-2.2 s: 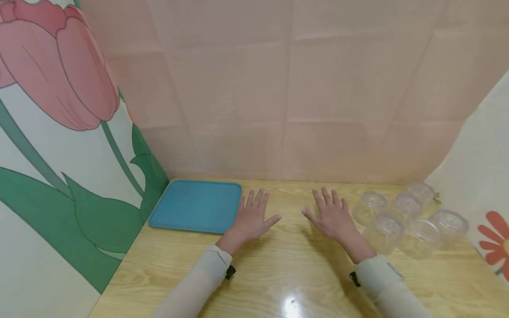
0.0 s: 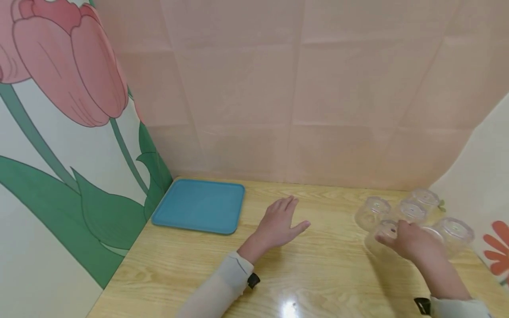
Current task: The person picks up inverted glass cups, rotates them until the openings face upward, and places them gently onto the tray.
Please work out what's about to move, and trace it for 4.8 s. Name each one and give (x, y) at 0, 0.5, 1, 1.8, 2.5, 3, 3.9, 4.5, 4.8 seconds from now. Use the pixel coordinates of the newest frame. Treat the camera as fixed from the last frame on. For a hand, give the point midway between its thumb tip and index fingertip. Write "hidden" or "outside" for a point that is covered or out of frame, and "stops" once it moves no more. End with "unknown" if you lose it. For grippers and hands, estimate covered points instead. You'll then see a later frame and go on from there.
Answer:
clear glass cup: (382, 237) (382, 236) (373, 230) (360, 219) (340, 206) (327, 202) (314, 199) (296, 195) (289, 195)
left hand: (313, 210) (313, 211) (321, 214) (326, 208) (327, 202) (325, 203) (314, 199) (298, 194) (291, 195)

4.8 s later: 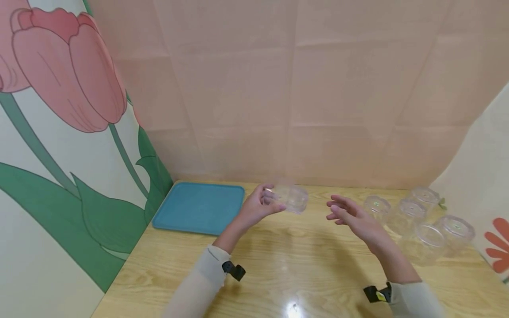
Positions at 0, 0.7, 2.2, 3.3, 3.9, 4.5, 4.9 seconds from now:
clear glass cup: (287, 196) (272, 196) (230, 193) (212, 187) (198, 187) (187, 187) (182, 188)
left hand: (289, 195) (276, 194) (236, 191) (217, 183) (205, 181) (193, 182) (187, 182)
right hand: (341, 202) (358, 205) (389, 203) (386, 212) stops

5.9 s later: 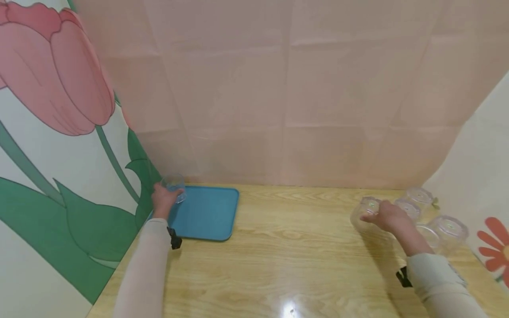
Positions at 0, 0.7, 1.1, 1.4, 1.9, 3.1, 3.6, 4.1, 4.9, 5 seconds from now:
clear glass cup: (366, 213) (365, 213) (365, 213) (361, 210) (363, 205) (332, 203) (322, 205) (315, 205) (301, 206) (299, 206)
left hand: (179, 187) (178, 183) (184, 181) (193, 182) (203, 183) (237, 189) (258, 195) (273, 201) (291, 210) (292, 211)
right hand: (382, 212) (382, 212) (381, 211) (379, 207) (381, 206) (350, 210) (338, 210) (328, 211) (315, 211) (314, 212)

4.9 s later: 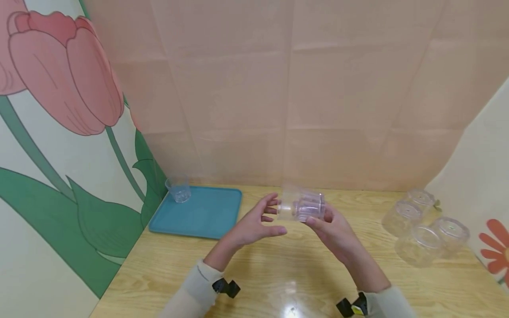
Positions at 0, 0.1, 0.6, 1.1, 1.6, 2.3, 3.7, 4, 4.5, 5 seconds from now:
clear glass cup: (301, 205) (300, 205) (296, 206) (295, 206) (293, 206) (291, 204) (257, 200) (248, 200) (236, 201) (228, 200)
left hand: (292, 209) (293, 210) (296, 209) (296, 210) (295, 208) (293, 205) (261, 201) (254, 202) (241, 201) (233, 200)
right hand: (315, 210) (314, 210) (309, 211) (307, 212) (307, 211) (306, 211) (347, 206) (357, 207) (376, 208) (390, 211)

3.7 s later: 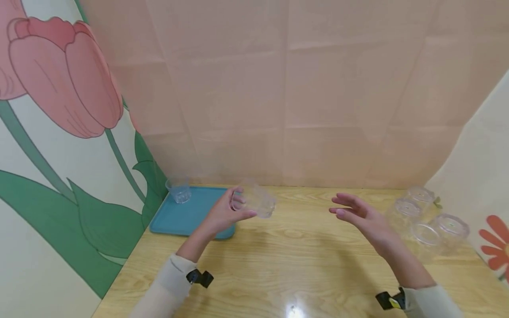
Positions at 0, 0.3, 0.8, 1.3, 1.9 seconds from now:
clear glass cup: (255, 200) (247, 200) (234, 200) (227, 200) (218, 198)
left hand: (260, 200) (253, 201) (240, 201) (232, 199) (222, 197)
right hand: (345, 204) (355, 205) (374, 206) (389, 209) (412, 211)

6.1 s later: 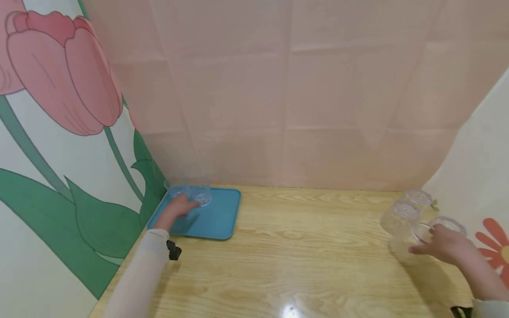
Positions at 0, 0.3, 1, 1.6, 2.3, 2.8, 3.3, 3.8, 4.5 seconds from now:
clear glass cup: (412, 240) (407, 236) (389, 216) (373, 210) (346, 205) (332, 202) (318, 202) (306, 200) (292, 204)
left hand: (204, 208) (207, 200) (215, 200) (225, 198) (246, 197) (260, 198) (273, 202) (282, 207) (292, 209)
right hand: (432, 243) (426, 234) (403, 216) (385, 222) (357, 210) (341, 207) (328, 203) (316, 202) (305, 205)

